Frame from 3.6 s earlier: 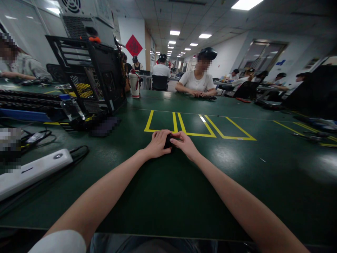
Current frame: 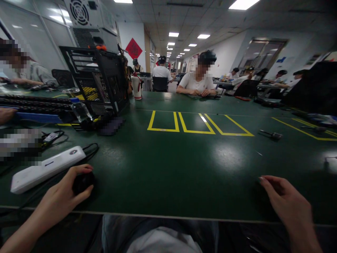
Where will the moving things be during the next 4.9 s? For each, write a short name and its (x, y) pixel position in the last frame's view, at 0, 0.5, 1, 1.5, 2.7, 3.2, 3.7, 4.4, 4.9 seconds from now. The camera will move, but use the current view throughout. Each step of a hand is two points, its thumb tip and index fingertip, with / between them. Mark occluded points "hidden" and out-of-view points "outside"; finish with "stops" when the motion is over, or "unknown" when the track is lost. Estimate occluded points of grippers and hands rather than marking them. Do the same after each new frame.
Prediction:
small black computer mouse: hidden (161, 145) (171, 134) (168, 136) stops
right hand: (260, 182)/(263, 180) (180, 146)/(178, 144) (172, 132)/(172, 130) (174, 140)/(173, 133) stops

